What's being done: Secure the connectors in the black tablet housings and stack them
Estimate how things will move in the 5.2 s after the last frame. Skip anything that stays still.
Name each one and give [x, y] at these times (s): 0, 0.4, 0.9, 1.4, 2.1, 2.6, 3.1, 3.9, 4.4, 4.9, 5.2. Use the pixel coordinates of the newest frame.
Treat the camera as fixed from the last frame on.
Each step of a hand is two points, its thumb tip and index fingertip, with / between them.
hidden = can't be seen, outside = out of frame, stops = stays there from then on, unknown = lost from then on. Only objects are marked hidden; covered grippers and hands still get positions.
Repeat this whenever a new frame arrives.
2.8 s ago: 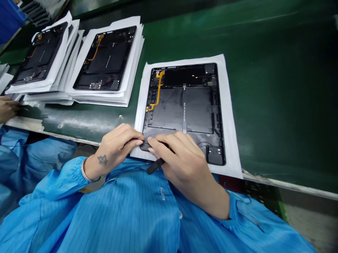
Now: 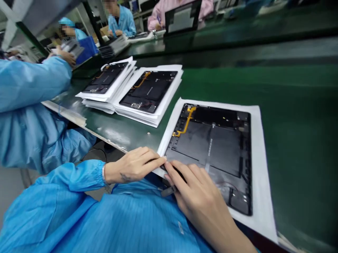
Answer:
black pry stick: [169, 190] [169, 191] [171, 191] [181, 197] [176, 202] [180, 209] [184, 213] [193, 222] [201, 225] [176, 190] [181, 185]
left hand: [155, 166]/[165, 159] [159, 166]/[164, 160] [169, 164]/[164, 165] [171, 161]/[167, 161] [153, 146]/[154, 148] [162, 166]/[162, 166] [163, 163]/[165, 161] [167, 164]/[166, 163] [167, 160]/[171, 162] [168, 162]/[184, 145] [166, 154]/[172, 148]
right hand: [169, 174]/[165, 163] [170, 175]/[164, 163] [171, 176]/[165, 165] [176, 176]/[170, 174] [170, 173]/[171, 177] [172, 176]/[172, 179] unknown

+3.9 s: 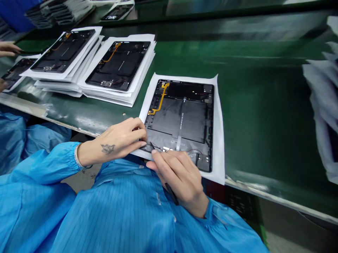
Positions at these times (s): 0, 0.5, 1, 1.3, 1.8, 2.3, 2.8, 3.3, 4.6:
black pry stick: [168, 187] [174, 188] [153, 163] [158, 158] [152, 160] [150, 161] [155, 170] [151, 171] [162, 155]
left hand: [144, 141]/[144, 141] [144, 137]/[148, 139] [145, 140]/[158, 119] [142, 131]/[147, 125] [141, 136]/[144, 136] [142, 138]/[144, 140] [137, 141]/[140, 140] [136, 141]/[141, 140] [143, 147]/[152, 127]
right hand: [149, 162]/[148, 153] [155, 165]/[153, 154] [149, 143]/[148, 143] [150, 140]/[147, 146] [151, 140]/[148, 147] [152, 140]/[148, 148] [149, 148]/[145, 143] [149, 148]/[144, 143] [170, 150]/[150, 136]

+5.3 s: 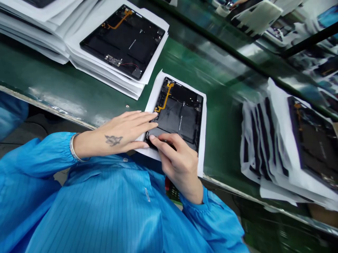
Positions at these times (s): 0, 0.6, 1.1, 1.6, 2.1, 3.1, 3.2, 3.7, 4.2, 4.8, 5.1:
black pry stick: [168, 144] [162, 148] [163, 148] [165, 149] [226, 174] [201, 179] [195, 157] [186, 156] [206, 160] [195, 182] [225, 168]
left hand: [147, 146]/[157, 124] [146, 144]/[157, 127] [147, 146]/[157, 125] [146, 145]/[158, 126] [144, 144]/[152, 137] [148, 156]/[156, 141] [148, 156]/[156, 141] [148, 154]/[154, 142] [142, 147]/[147, 145] [151, 148]/[159, 144] [153, 128]/[165, 117]
right hand: [160, 144]/[150, 137] [156, 146]/[150, 141] [167, 140]/[155, 132] [159, 147]/[149, 139] [210, 163]/[190, 138] [181, 161]/[176, 147] [172, 146]/[164, 142] [163, 144]/[156, 144] [179, 149]/[172, 148] [173, 163]/[167, 157] [193, 152]/[185, 148]

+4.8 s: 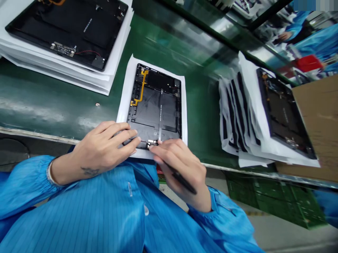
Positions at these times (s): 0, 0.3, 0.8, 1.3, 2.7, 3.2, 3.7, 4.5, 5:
black tablet housing on white sheet: [156, 107] [156, 107] [164, 116] [161, 95] [79, 13] stops
black tablet housing on white sheet: [284, 114] [284, 114] [284, 114] [284, 114] [284, 114] [284, 114] [284, 103] [280, 101] [305, 104]
black pry stick: [177, 175] [204, 156] [181, 183] [249, 200] [197, 101] [199, 104] hidden hidden hidden
left hand: [132, 146]/[139, 140] [127, 125]/[139, 111] [136, 90]/[118, 70] [175, 62]/[166, 65] unknown
right hand: [155, 158]/[148, 154] [172, 144]/[163, 142] [158, 166]/[154, 156] [201, 160]/[201, 154] [185, 96]/[174, 94] [188, 98]/[177, 98] [314, 137]/[290, 134] [313, 152]/[287, 143] [335, 166]/outside

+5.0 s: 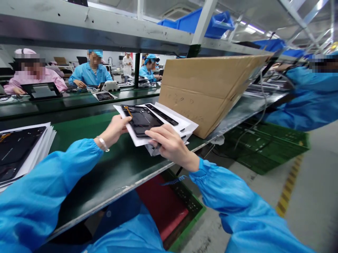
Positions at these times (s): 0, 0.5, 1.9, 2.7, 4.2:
black tablet housing on white sheet: [144, 119] [85, 160] [88, 164] stops
black pry stick: hidden [141, 176] [92, 151] [75, 194] [75, 216]
left hand: [135, 117]/[135, 117] [69, 152]/[67, 158] [76, 177]/[73, 183] [61, 188]/[64, 179] [50, 208]/[58, 206]
right hand: [153, 139]/[145, 136] [125, 166]/[110, 156] [82, 154]/[82, 157] [62, 194]/[64, 201] [69, 200]/[63, 207]

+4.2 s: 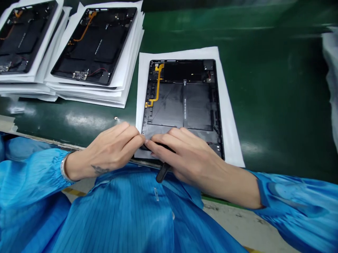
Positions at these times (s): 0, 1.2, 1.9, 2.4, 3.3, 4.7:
black pry stick: [163, 171] hidden [167, 147] [178, 158] [223, 203] [193, 145]
left hand: [138, 143]/[143, 143] [144, 150]/[154, 125] [144, 150]/[153, 123] [146, 148]/[153, 120] [130, 147]/[143, 142] [144, 150]/[157, 141]
right hand: [158, 149]/[146, 145] [164, 148]/[152, 139] [164, 146]/[146, 141] [149, 150]/[149, 146] [192, 185]/[163, 147] [163, 136]/[153, 141]

